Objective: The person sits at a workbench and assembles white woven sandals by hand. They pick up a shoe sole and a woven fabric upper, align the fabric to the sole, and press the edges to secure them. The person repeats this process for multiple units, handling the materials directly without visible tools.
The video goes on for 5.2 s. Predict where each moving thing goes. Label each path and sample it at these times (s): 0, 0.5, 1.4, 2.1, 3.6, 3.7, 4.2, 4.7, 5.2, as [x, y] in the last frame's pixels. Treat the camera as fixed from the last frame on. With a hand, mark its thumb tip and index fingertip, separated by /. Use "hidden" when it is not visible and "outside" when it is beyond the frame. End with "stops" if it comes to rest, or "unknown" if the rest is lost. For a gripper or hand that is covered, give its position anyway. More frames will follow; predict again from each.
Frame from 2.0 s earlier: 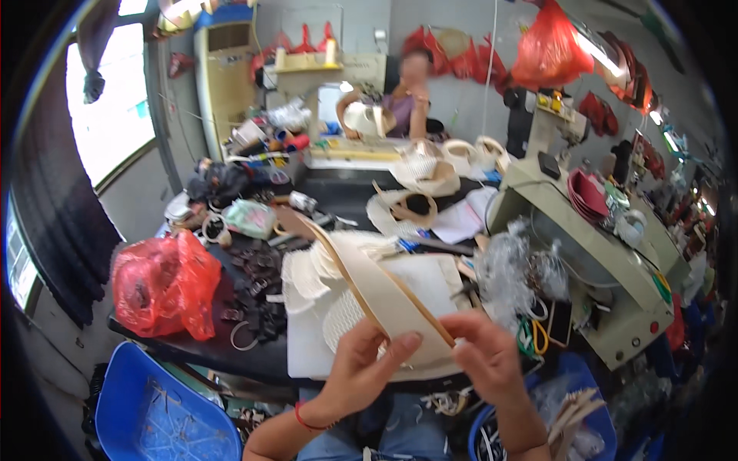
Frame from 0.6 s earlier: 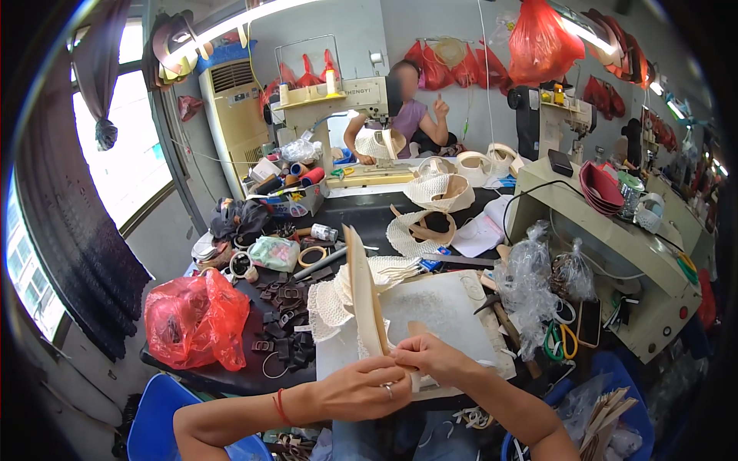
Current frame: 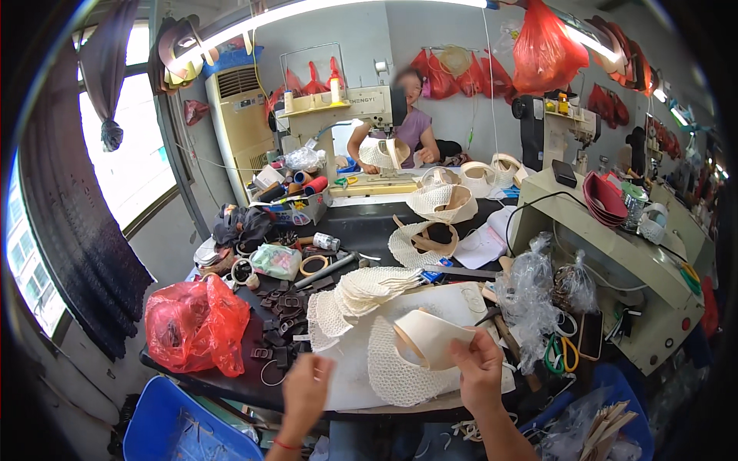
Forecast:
cream leather strip with tan lining: [432, 338] [505, 424] [418, 428] [398, 422] [386, 436] [386, 436] [389, 443] [340, 407] [352, 416]
white woven shoe upper: [395, 371] [380, 353] [382, 376] [358, 382] [374, 375] [377, 376] [378, 385] [424, 350] [391, 368]
left hand: [330, 362]/[319, 362] [363, 337]/[370, 330] [384, 400]/[399, 398] [373, 391]/[389, 382] [386, 437]/[382, 402] [385, 436]/[383, 403] [378, 437]/[380, 415] [367, 443]/[363, 416] [374, 413]/[378, 401]
right hand: [453, 345]/[452, 335] [529, 399]/[519, 396] [423, 413]/[412, 411] [411, 399]/[419, 385] [399, 411]/[403, 412] [400, 414]/[401, 412] [396, 428]/[392, 420] [391, 421]/[395, 389] [402, 421]/[410, 417]

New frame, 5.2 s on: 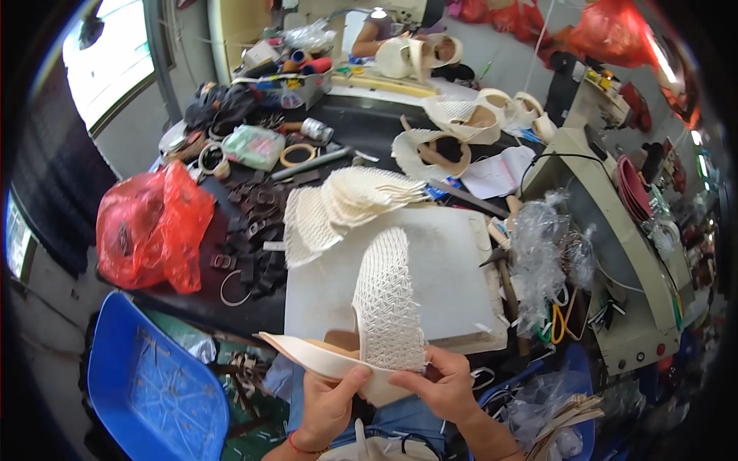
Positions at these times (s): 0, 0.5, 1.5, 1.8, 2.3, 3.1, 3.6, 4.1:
cream leather strip with tan lining: [332, 362] [453, 97] hidden hidden hidden [431, 97] stops
white woven shoe upper: [387, 305] [454, 46] hidden hidden hidden [400, 102] stops
bundle of cream leather strips: [570, 420] [567, 426] [562, 439] [543, 443] [645, 452] [495, 341] [546, 440] [473, 288]
thin white tie band: hidden hidden hidden hidden [643, 447] [496, 340] [631, 316] hidden
left hand: [365, 367]/[369, 348] outside outside [515, 438]/[523, 434] [514, 453]/[551, 409] [465, 405]/[470, 360] outside/[485, 431] [462, 248]/[447, 215]
right hand: [393, 376]/[402, 372] [486, 83]/[479, 71] [527, 456]/[539, 455] [540, 405]/[556, 408] unknown

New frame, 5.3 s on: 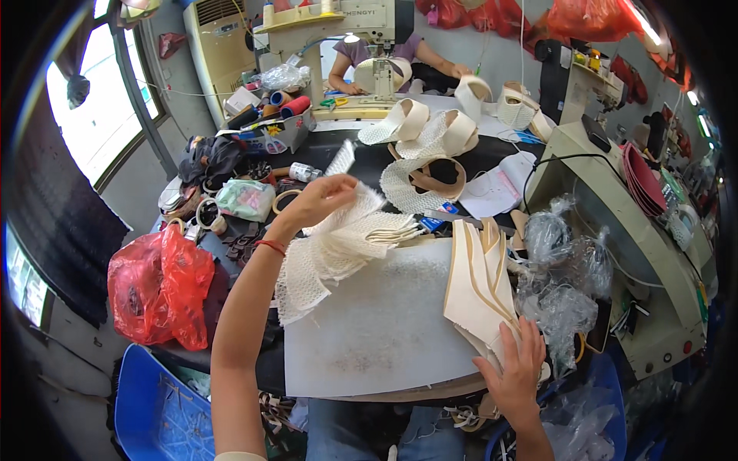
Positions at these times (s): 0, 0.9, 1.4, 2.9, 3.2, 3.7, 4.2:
bundle of cream leather strips: [484, 288] [489, 315] stops
white woven shoe upper: [349, 194] [360, 404] [348, 414] [368, 422] [352, 442] [355, 434] [351, 419]
left hand: [353, 195]/[357, 191] [399, 396]/[397, 394] [391, 405]/[391, 403] [340, 408]/[332, 391] [316, 405]/[320, 406] [323, 420]/[323, 422] [324, 411]/[326, 408]
right hand: [479, 363]/[506, 326] [426, 392]/[425, 380] [412, 409]/[406, 394] [360, 390]/[355, 378] [338, 414]/[329, 400] [342, 426]/[329, 410] [362, 411]/[362, 407]

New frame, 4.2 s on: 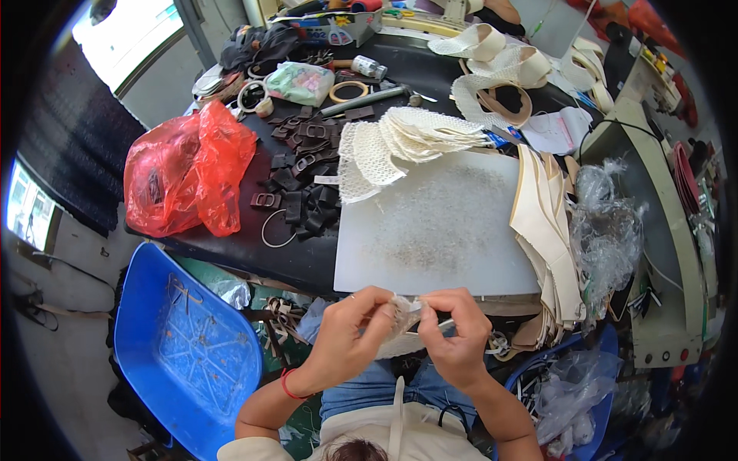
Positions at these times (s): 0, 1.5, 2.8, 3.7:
white woven shoe upper: [400, 326] [446, 229] stops
cream leather strip with tan lining: hidden [529, 366] [519, 377] [561, 334]
left hand: [387, 309]/[389, 306] [525, 362]/[529, 360] [478, 383]/[485, 381] [361, 283]/[377, 298]
right hand: [427, 314]/[432, 308] [519, 385]/[545, 363] [480, 404]/[473, 401] [509, 373]/[520, 353]

